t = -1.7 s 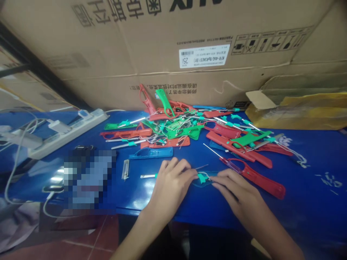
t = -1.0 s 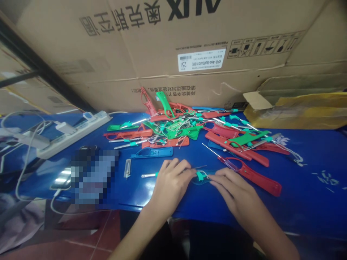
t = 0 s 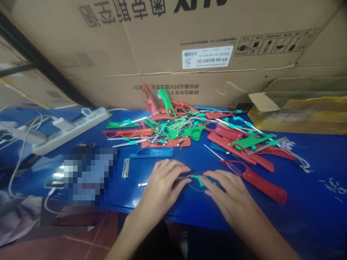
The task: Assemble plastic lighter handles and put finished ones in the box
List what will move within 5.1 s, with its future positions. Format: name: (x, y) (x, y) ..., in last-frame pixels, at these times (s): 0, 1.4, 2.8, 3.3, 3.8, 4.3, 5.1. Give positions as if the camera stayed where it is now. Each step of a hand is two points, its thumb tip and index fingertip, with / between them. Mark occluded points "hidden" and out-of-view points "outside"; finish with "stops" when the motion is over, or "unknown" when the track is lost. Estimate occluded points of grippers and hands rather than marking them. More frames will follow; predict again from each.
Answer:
left hand: (189, 178)/(191, 173) (187, 179)/(190, 173) (197, 176)/(196, 179) (189, 184)/(189, 169) (182, 173)/(186, 172) (198, 176)/(199, 177) (203, 179)/(200, 180)
right hand: (211, 189)/(199, 179) (217, 194)/(197, 184) (215, 183)/(210, 186) (214, 187)/(200, 174) (220, 188)/(198, 177) (215, 185)/(202, 175) (210, 186)/(210, 185)

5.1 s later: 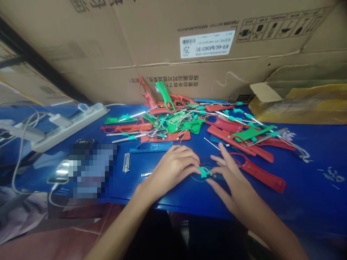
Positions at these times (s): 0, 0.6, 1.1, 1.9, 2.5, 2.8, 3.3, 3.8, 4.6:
left hand: (203, 172)/(200, 172) (202, 171)/(199, 171) (201, 171)/(198, 171) (202, 167)/(197, 169) (202, 164)/(198, 168) (202, 165)/(200, 167) (203, 163)/(199, 164) (202, 164)/(200, 167) (204, 166)/(201, 167)
right hand: (211, 178)/(210, 177) (212, 174)/(209, 177) (213, 174)/(210, 175) stops

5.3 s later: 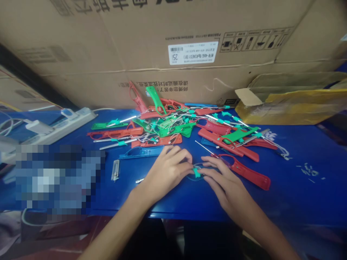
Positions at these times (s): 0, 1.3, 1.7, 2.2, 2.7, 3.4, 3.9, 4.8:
blue lighter handle half with metal tube, green trigger and wires: (196, 173) (191, 175) (190, 176) (190, 177) (191, 176) (192, 177) stops
left hand: (195, 170)/(193, 171) (173, 174)/(176, 168) (176, 174)/(180, 173) (174, 175)/(177, 174) (175, 177)/(179, 172) (187, 179)/(188, 173) (183, 175)/(187, 175) (178, 177)/(184, 177)
right hand: (208, 176)/(198, 172) (207, 182)/(195, 173) (202, 184)/(194, 176) (202, 185)/(194, 178) (199, 186)/(193, 169) (199, 184)/(193, 173) (198, 185)/(193, 172) (201, 188)/(195, 178)

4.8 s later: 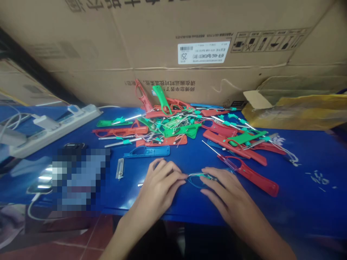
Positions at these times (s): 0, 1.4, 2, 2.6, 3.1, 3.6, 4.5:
right hand: (206, 190)/(200, 180) (203, 177)/(195, 178) (200, 182)/(190, 178) (200, 182)/(192, 180) (200, 181)/(193, 181) (206, 183)/(191, 176) (200, 182)/(189, 177)

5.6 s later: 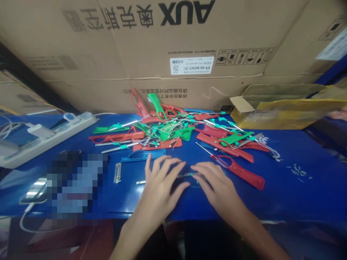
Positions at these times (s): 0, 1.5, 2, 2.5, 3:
clear plastic lighter fuel tank: hidden (176, 230) (190, 192) (188, 188) (190, 188)
left hand: (185, 180)/(187, 166) (174, 233)/(174, 197) (192, 189)/(182, 181) (188, 180)/(178, 179) (191, 183)/(180, 182)
right hand: (197, 175)/(189, 169) (268, 134)/(269, 139) (261, 140)/(263, 138) (263, 141)/(266, 138) (266, 137)/(268, 132)

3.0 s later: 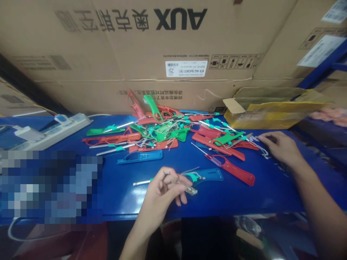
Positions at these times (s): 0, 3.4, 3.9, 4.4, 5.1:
left hand: (187, 182)/(177, 182) (184, 187)/(186, 182) (187, 188)/(189, 182) (186, 185)/(189, 179) (186, 184)/(193, 183)

